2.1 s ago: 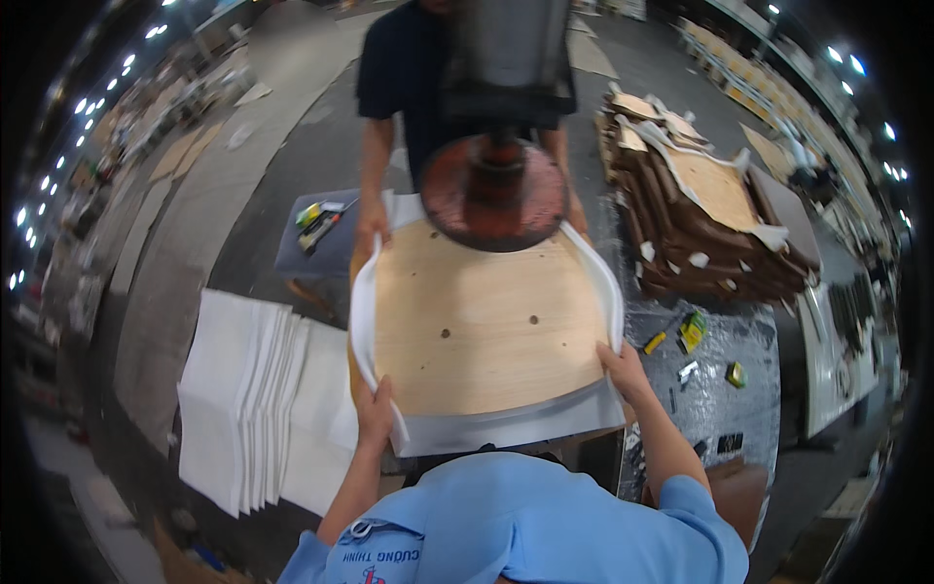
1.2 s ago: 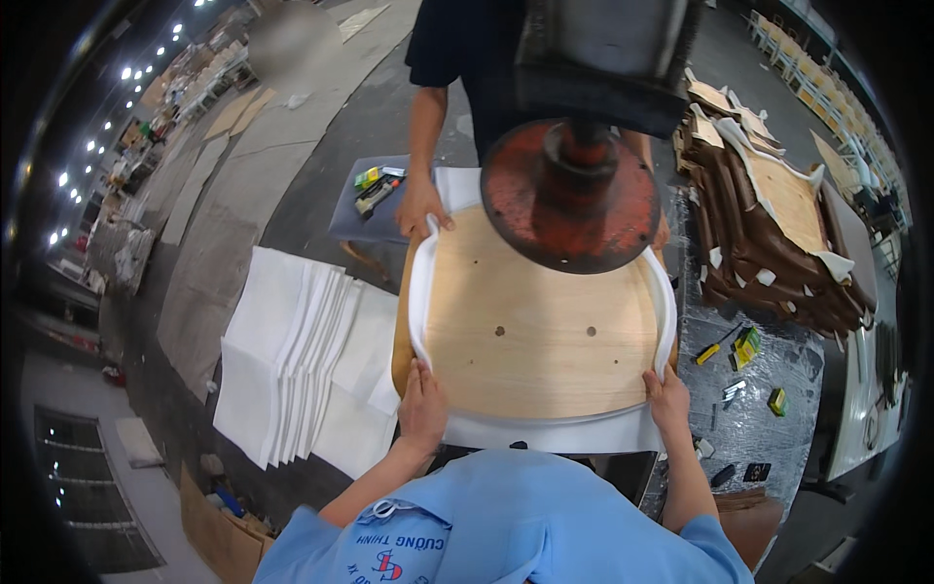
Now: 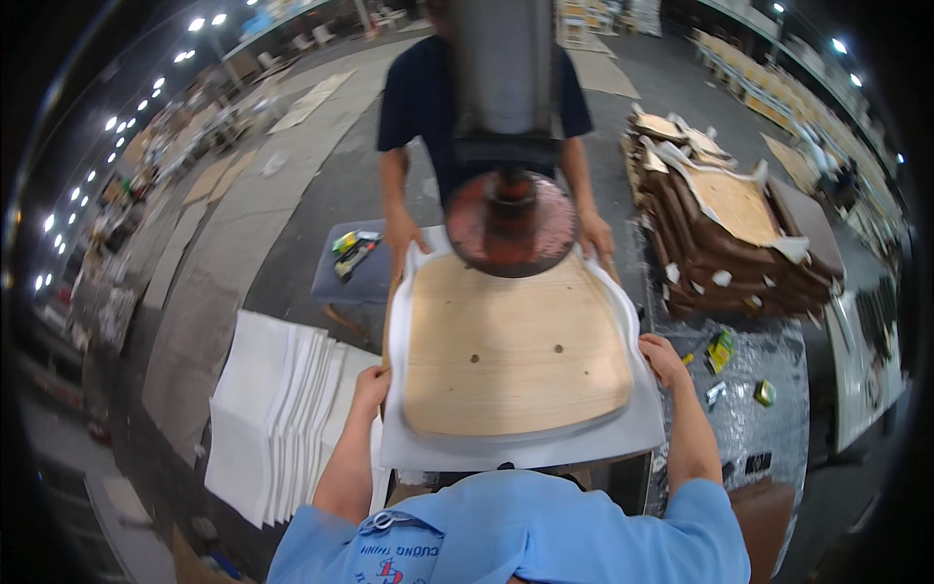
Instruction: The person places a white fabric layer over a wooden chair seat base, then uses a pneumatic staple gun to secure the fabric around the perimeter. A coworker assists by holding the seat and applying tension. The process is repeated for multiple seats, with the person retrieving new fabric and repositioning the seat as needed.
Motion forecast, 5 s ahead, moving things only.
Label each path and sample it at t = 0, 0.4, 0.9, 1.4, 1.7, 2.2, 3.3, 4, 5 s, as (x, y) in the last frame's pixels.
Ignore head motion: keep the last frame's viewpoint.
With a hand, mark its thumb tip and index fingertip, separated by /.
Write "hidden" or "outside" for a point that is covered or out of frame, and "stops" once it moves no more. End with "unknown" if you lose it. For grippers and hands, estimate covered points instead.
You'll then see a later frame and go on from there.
left hand: (395, 369)/(392, 375) (401, 364)/(398, 373) (402, 363)/(398, 369) (397, 441)/(407, 446) (438, 460)/(441, 450) (388, 432)/(401, 424) (396, 374)/(394, 376) (413, 377)/(407, 367) (396, 370)/(399, 368)
right hand: (638, 347)/(633, 349) (636, 345)/(636, 341) (622, 354)/(624, 348) (638, 406)/(641, 404) (637, 405)/(641, 403) (646, 375)/(645, 375) (637, 348)/(635, 351) (627, 347)/(630, 355) (632, 347)/(636, 361)

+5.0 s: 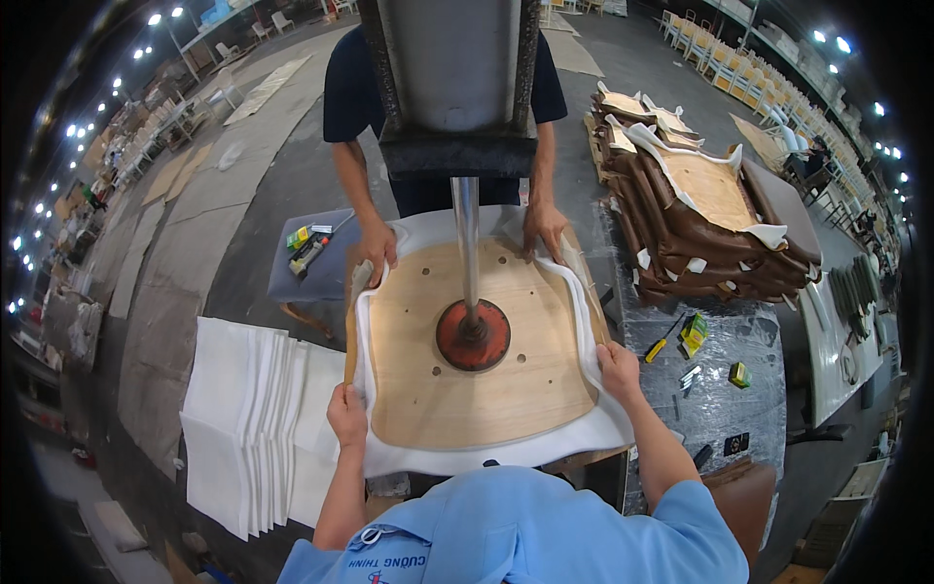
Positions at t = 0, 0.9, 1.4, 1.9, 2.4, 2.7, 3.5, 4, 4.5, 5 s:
left hand: (349, 381)/(352, 378) (428, 379)/(424, 354) (422, 387)/(411, 354) (379, 389)/(377, 364) (381, 480)/(393, 482) (404, 449)/(425, 458) (443, 440)/(450, 464) (432, 441)/(442, 462) (475, 433)/(493, 454) (458, 438)/(470, 460)
right hand: (598, 344)/(603, 357) (591, 346)/(595, 347) (522, 376)/(525, 346) (575, 373)/(573, 345) (568, 456)/(563, 465) (495, 452)/(484, 461) (473, 435)/(473, 454) (523, 442)/(514, 465) (546, 411)/(535, 435) (533, 425)/(531, 451)

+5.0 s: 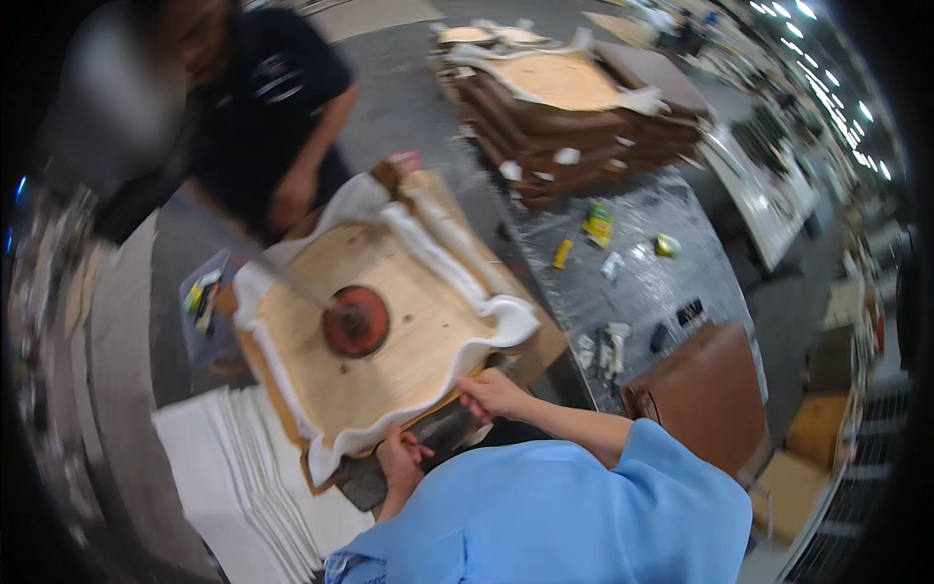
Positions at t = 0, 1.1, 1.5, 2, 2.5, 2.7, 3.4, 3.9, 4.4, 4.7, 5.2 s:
wooden chair seat with white padding and brown cover: (359, 324) (383, 317) (373, 322) (363, 326) (368, 323) (367, 326) (367, 329) (367, 327) (354, 334) (362, 328) (361, 330)
gray pneumatic staple gun: (613, 349) (616, 337) (620, 334) (556, 374) (513, 350) (504, 341) (486, 330) (479, 329) (492, 349) (488, 351) (466, 397)
left hand: (390, 420)/(411, 437) (513, 422)/(515, 425) (493, 406)/(478, 390) (477, 371)/(465, 366) (467, 347)/(455, 346) (473, 356)/(459, 353) (467, 347)/(462, 345) (462, 347)/(458, 348) (428, 432)/(415, 428) (417, 431)/(406, 426) (410, 421)/(406, 420)
right hand: (454, 378)/(466, 404) (602, 352)/(615, 338) (604, 354)/(604, 336) (546, 389)/(545, 378) (508, 366)/(512, 358) (500, 358)/(508, 353) (485, 349)/(493, 346) (481, 352)/(483, 345) (489, 370)/(481, 336) (485, 370)/(482, 335) (464, 415)/(463, 375)

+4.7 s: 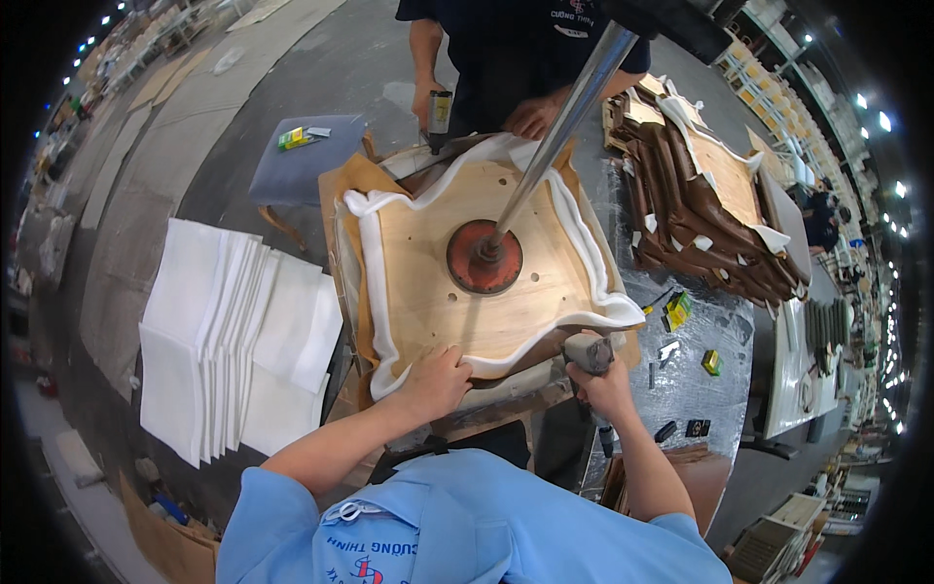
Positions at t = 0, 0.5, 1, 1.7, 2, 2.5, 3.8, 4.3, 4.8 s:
gray pneumatic staple gun: (587, 355) (556, 385) (507, 382) (555, 406) (595, 393) (589, 341) (573, 339) (566, 343) (561, 350)
left hand: (468, 388)/(461, 378) (468, 376)/(464, 372) (473, 374)/(465, 373) (509, 357)/(509, 349) (536, 354)/(529, 342) (546, 345)/(537, 341) (538, 352)/(531, 345) (530, 354)/(526, 347) (529, 359)/(522, 353)
right hand: (569, 370)/(580, 338) (535, 398)/(550, 363) (482, 396)/(502, 363) (530, 411)/(552, 383) (571, 398)/(589, 369) (570, 353)/(574, 342) (557, 354)/(563, 328) (550, 361)/(558, 333) (543, 368)/(550, 337)

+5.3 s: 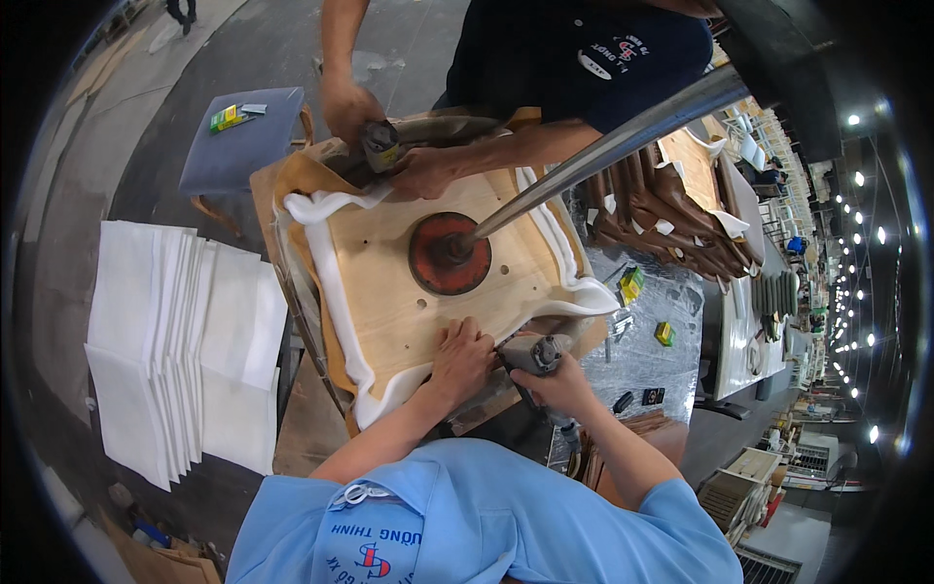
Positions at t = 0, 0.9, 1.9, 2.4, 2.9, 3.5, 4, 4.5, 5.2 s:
wooden chair seat with white padding and brown cover: (445, 263) (445, 263) (448, 263) (449, 262) (449, 261) (449, 264) (446, 269) (461, 284) (443, 263)
gray pneumatic staple gun: (530, 355) (528, 360) (512, 365) (508, 373) (507, 382) (493, 383) (511, 398) (495, 400) (500, 403)
left hand: (494, 358)/(485, 354) (479, 372)/(469, 362) (473, 364)/(469, 358) (469, 362)/(470, 358) (462, 368)/(461, 363) (463, 363)/(462, 361) (372, 356)/(374, 352) (421, 421)/(423, 415) (347, 385)/(337, 366)
right hand: (514, 375)/(517, 342) (509, 379)/(516, 343) (496, 385)/(502, 350) (488, 392)/(497, 355) (486, 399)/(496, 360) (471, 403)/(485, 365) (486, 411)/(503, 372) (472, 410)/(495, 369) (477, 410)/(502, 373)

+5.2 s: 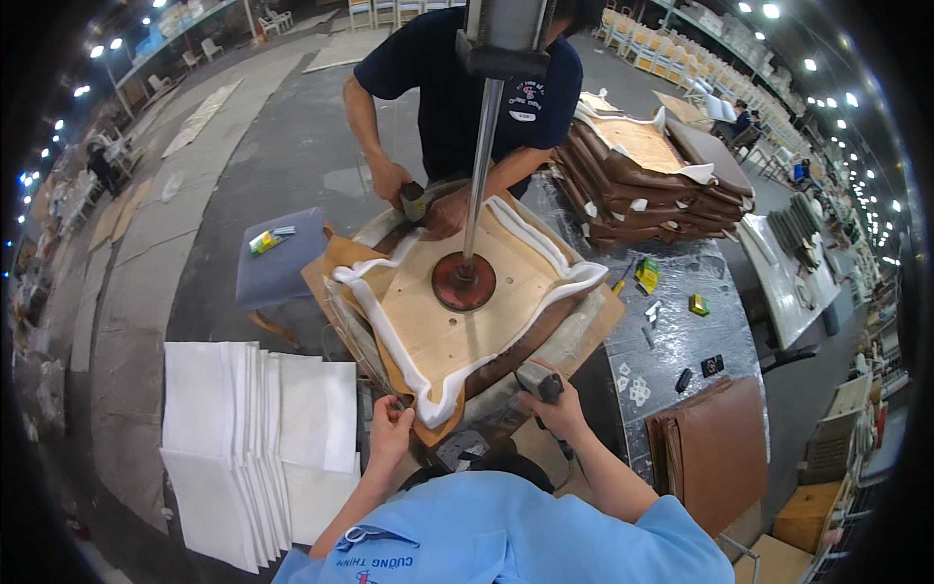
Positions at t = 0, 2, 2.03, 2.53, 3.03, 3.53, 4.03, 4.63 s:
gray pneumatic staple gun: (539, 384) (562, 324) (562, 324) (565, 331) (538, 395) stops
left hand: (410, 407)/(400, 396) (426, 417)/(412, 412) (427, 418)/(413, 412) (424, 405)/(414, 403) (415, 395)/(410, 398) (418, 399)/(414, 397) (400, 367)/(396, 377) (411, 369)/(398, 381)
right hand: (521, 395)/(532, 359) (548, 341)/(560, 336) (548, 341)/(559, 336) (547, 349)/(555, 324) (518, 404)/(535, 373) (512, 401)/(531, 366) stops

